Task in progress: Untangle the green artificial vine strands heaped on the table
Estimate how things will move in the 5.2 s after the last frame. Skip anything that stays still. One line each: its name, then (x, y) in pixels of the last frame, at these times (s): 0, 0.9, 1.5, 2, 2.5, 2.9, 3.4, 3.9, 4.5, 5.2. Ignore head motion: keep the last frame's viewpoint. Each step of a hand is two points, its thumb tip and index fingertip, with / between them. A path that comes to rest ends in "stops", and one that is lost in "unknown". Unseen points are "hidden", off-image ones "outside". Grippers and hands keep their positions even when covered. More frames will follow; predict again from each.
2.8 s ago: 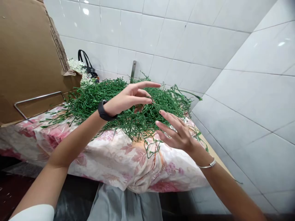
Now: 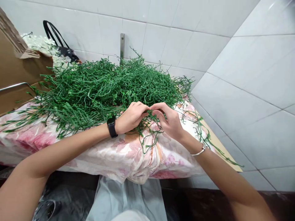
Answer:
green artificial vine sprig: (149, 126) (148, 131) (148, 131) (150, 128) (152, 130) (151, 131) (150, 137) (150, 132) hidden hidden
left hand: (148, 113)/(151, 112) (151, 118)/(156, 103) (152, 121)/(146, 114) (152, 121)/(146, 114) (151, 116)/(148, 113) (153, 117)/(149, 114) (147, 109)/(141, 107) (145, 106)/(139, 104) (146, 109)/(140, 107) (147, 112)/(141, 109)
right hand: (155, 111)/(151, 109) (178, 93)/(180, 94) (168, 98)/(170, 93) (149, 116)/(149, 112) (153, 114)/(154, 113) (155, 112)/(159, 112) (160, 111)/(158, 103) (150, 143)/(143, 142) (189, 121)/(189, 118) (204, 129)/(213, 119)

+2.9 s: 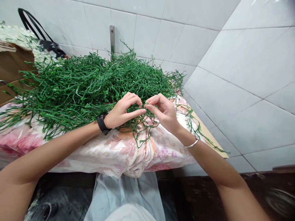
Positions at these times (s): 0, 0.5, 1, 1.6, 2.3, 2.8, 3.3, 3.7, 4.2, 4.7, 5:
green artificial vine sprig: (144, 125) (143, 131) (143, 127) hidden hidden hidden hidden hidden hidden hidden hidden
green artificial vine sprig: hidden hidden hidden hidden hidden (134, 112) (137, 109) (139, 111) (138, 113) (142, 116) (142, 119)
left hand: (145, 111)/(141, 108) (139, 104)/(133, 101) (137, 100)/(131, 99) (138, 104)/(132, 102) (139, 107)/(134, 104) (140, 108)/(134, 103) (142, 109)/(135, 105) (138, 106)/(139, 105) (133, 107)/(136, 108) (144, 112)/(142, 114) (147, 117)/(145, 120)
right hand: (147, 106)/(151, 106) (152, 105)/(150, 97) (143, 137)/(137, 137) (180, 114)/(180, 110) (195, 120)/(203, 111) (144, 94)/(144, 95) (141, 109)/(139, 105) (145, 104)/(143, 106) (145, 106)/(139, 104) (146, 111)/(146, 101) (149, 107)/(148, 101)

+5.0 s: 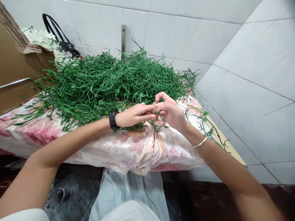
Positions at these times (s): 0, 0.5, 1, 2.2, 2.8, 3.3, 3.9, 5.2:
green artificial vine sprig: (152, 118) (138, 122) (138, 121) (141, 121) (137, 130) (136, 125) (138, 123) (137, 122)
left hand: (158, 116)/(155, 119) (153, 113)/(159, 111) (149, 111)/(157, 95) (151, 110)/(152, 108) (153, 125)/(167, 107) (152, 112)/(153, 92) (152, 110)/(153, 94) (151, 106)/(150, 106)
right hand: (160, 106)/(159, 100) (167, 97)/(168, 97) (157, 100)/(157, 92) (157, 105)/(156, 90) (172, 87)/(170, 92) (159, 102)/(156, 96) (153, 109)/(152, 106) (154, 107)/(151, 98)

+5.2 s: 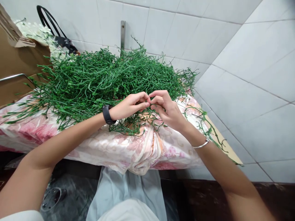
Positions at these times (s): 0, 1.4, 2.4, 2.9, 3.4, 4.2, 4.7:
green artificial vine sprig: (136, 122) (135, 133) (135, 131) (135, 131) (136, 131) (137, 129) (134, 132)
left hand: (151, 105)/(150, 105) (156, 111)/(157, 112) (147, 104)/(153, 86) (147, 106)/(156, 92) (152, 110)/(149, 102) (150, 108)/(149, 108) (149, 110)/(153, 110)
right hand: (153, 106)/(151, 97) (157, 92)/(172, 99) (154, 108)/(153, 97) (152, 106)/(151, 104) (153, 109)/(155, 109) (153, 108)/(154, 104) (163, 102)/(167, 95)

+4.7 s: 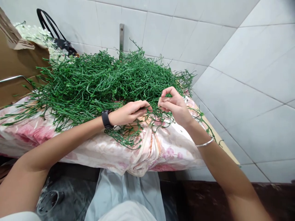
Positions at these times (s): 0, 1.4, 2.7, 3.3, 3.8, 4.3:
left hand: (147, 111)/(151, 111) (153, 116)/(145, 121) (143, 95)/(145, 99) (142, 96)/(144, 97) (144, 96)/(148, 95) (144, 96)/(143, 96)
right hand: (160, 103)/(164, 96) (168, 100)/(179, 93) (158, 97)/(159, 100) (170, 90)/(170, 93) (156, 104)/(155, 99) (163, 101)/(162, 100)

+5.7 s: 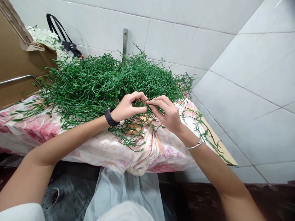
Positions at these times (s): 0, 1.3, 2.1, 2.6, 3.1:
green artificial vine sprig: (135, 128) (134, 133) (135, 137) stops
left hand: (146, 109)/(145, 105) (156, 120)/(151, 122) (157, 119)/(162, 119) (157, 117)/(160, 114) (153, 110)/(157, 112)
right hand: (151, 107)/(147, 104) (153, 101)/(162, 115) (156, 100)/(166, 115) (158, 97)/(167, 113) (190, 79)/(182, 89)

